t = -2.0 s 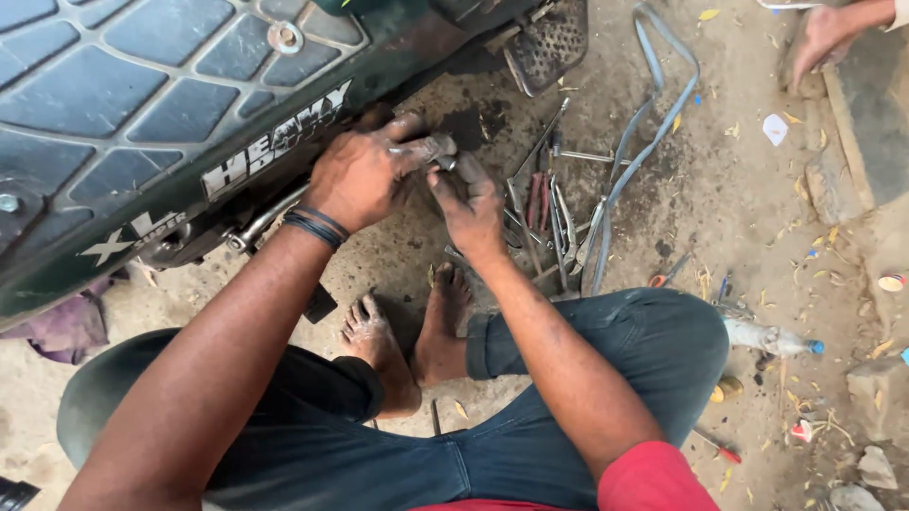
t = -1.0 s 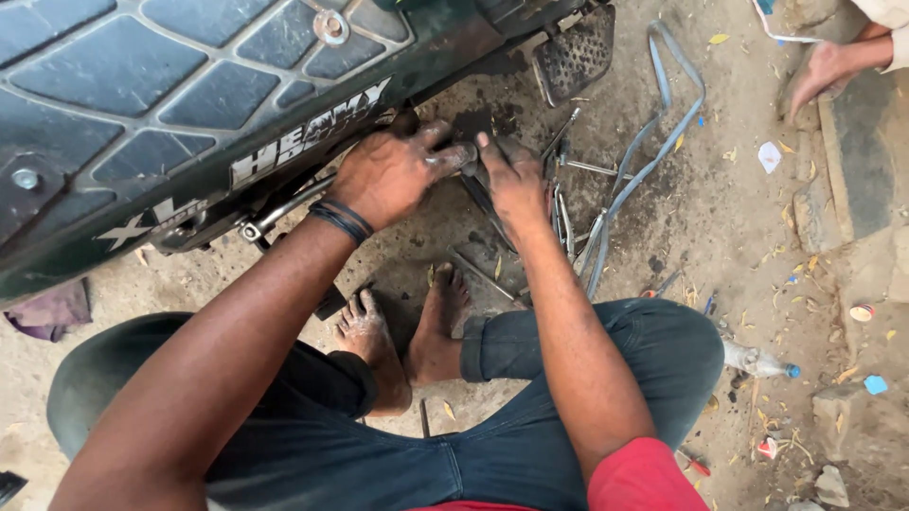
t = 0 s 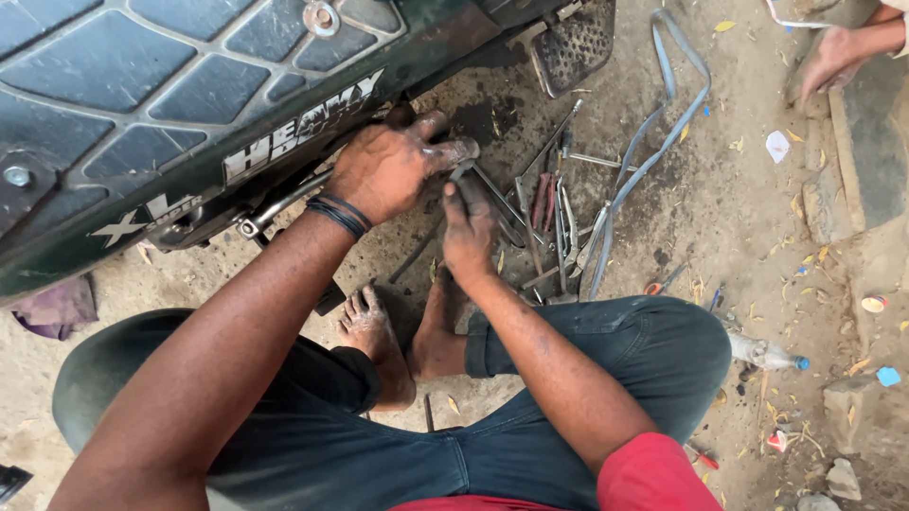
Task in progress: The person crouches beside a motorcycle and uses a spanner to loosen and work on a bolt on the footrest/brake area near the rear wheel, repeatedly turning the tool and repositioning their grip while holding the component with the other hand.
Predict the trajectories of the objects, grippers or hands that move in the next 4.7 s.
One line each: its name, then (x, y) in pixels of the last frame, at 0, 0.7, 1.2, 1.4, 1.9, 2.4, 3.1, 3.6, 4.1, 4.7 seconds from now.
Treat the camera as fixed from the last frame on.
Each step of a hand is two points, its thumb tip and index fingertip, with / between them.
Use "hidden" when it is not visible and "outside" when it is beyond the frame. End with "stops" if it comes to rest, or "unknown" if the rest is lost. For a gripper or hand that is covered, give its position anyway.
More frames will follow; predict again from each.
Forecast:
left hand: (415, 183)/(442, 165) (424, 168)/(463, 148) (413, 176)/(452, 151) (413, 176)/(454, 150) (427, 181)/(451, 153) (424, 181)/(443, 155) (434, 186)/(449, 157) (429, 179)/(455, 150) (419, 158)/(458, 142) (417, 176)/(451, 150)
right hand: (447, 187)/(441, 186) (478, 121)/(470, 133) (462, 168)/(461, 155) (466, 168)/(462, 161) (476, 187)/(482, 183) (452, 185)/(461, 189) (464, 161)/(454, 153) (436, 188)/(436, 187) (478, 127)/(472, 144) (452, 171)/(460, 155)

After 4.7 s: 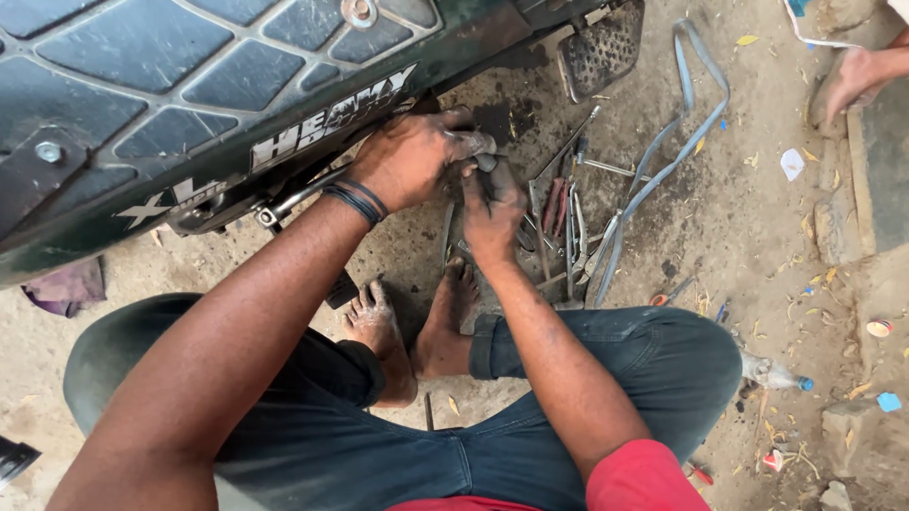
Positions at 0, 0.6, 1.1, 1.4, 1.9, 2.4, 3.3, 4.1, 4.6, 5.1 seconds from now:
dark rubber strip: (484, 163) (474, 162) (501, 145) (486, 167) (483, 161) (474, 161) (484, 165) (474, 179) (487, 158) (477, 183)
left hand: (435, 174)/(471, 150) (453, 181)/(470, 146) (440, 164)/(466, 150) (451, 174)/(492, 141) (443, 172)/(472, 145) (443, 177)/(468, 139) (452, 175)/(478, 138) (451, 162)/(475, 138) (443, 156)/(469, 135) (468, 157)/(487, 131)
right hand: (471, 172)/(479, 155) (438, 186)/(439, 179) (539, 109)/(539, 126) (479, 155)/(475, 150) (469, 171)/(467, 159) (459, 186)/(457, 181) (478, 153)/(470, 153) (467, 196)/(460, 212) (488, 135)/(477, 126) (473, 201)/(480, 198)

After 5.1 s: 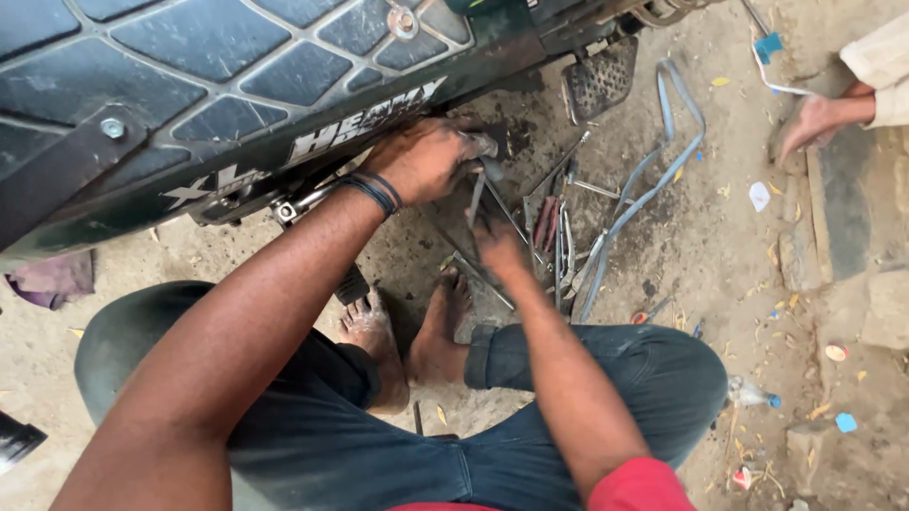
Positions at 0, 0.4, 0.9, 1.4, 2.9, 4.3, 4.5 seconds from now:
dark rubber strip: (477, 196) (505, 185) (466, 175) (495, 170) (494, 175) (485, 181) (479, 181)
left hand: (477, 168)/(496, 145) (488, 165)/(496, 144) (456, 181)/(482, 154) (456, 173)/(483, 156) (476, 176)/(492, 158) (472, 179)/(489, 155) (478, 192)/(498, 149)
right hand: (472, 212)/(478, 211) (538, 192)/(558, 175) (459, 187)/(445, 191) (522, 147)/(512, 163) (521, 150)/(508, 156) (499, 148)/(486, 158) (496, 158)/(488, 159)

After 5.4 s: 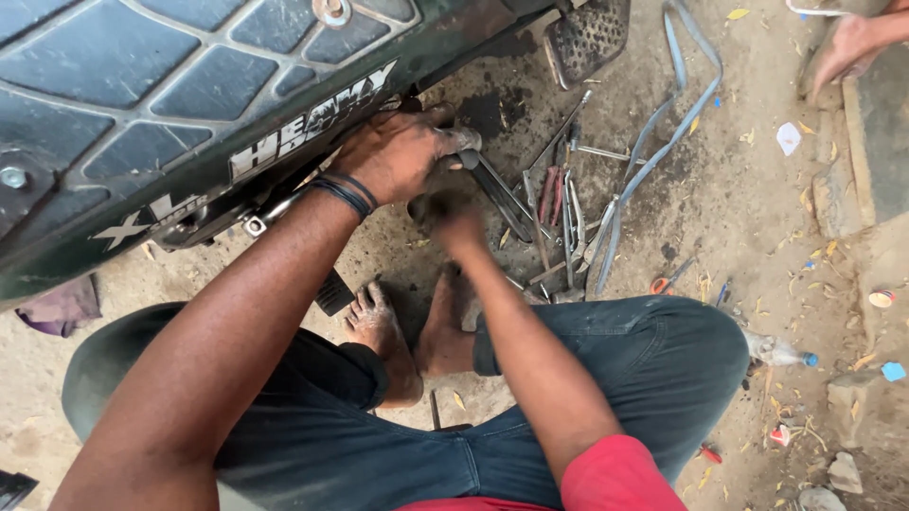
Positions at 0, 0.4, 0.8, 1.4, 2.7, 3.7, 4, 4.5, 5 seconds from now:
dark rubber strip: (457, 168) (464, 160) (465, 171) (471, 161) (478, 154) (472, 152) stops
left hand: (453, 173)/(481, 135) (453, 170)/(478, 137) (430, 157)/(436, 147) (433, 176)/(481, 133) (449, 142)/(488, 116) (441, 171)/(468, 137) (438, 181)/(476, 125) (433, 151)/(485, 105) (444, 163)/(470, 128)
right hand: (416, 197)/(425, 184) (446, 173)/(447, 156) (465, 190)/(465, 206) (460, 144)/(458, 149) (479, 128)/(470, 138) (459, 152)/(472, 123) (444, 182)/(442, 173) (478, 109)/(470, 113) (450, 170)/(447, 149)

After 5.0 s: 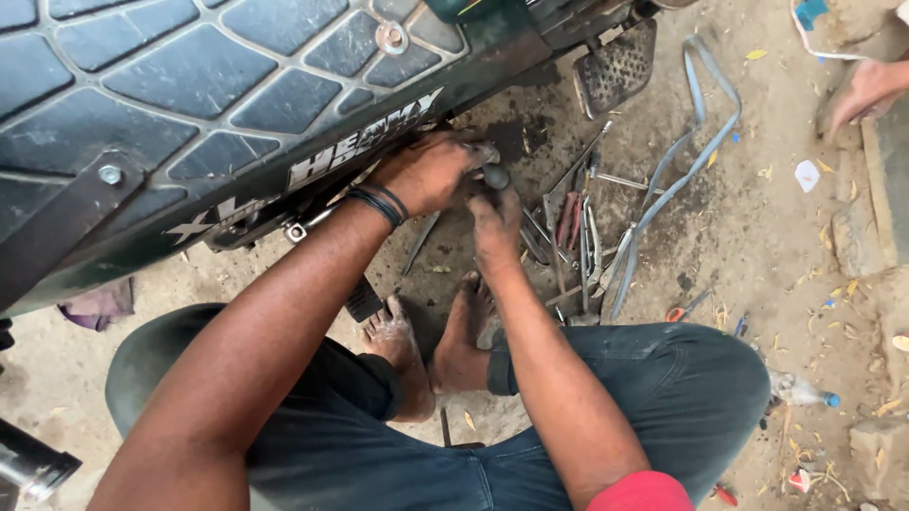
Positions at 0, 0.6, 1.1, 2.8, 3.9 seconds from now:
dark rubber strip: (493, 177) (492, 182) (484, 183) (473, 175) (493, 202)
left hand: (473, 184)/(499, 153) (463, 181)/(485, 165) (467, 192)/(483, 174) (464, 186)/(472, 172) (484, 181)/(495, 149)
right hand: (476, 191)/(475, 171) (498, 202)/(486, 220) (487, 173)/(481, 180) (769, 457)/(779, 426) (492, 230)/(487, 246)

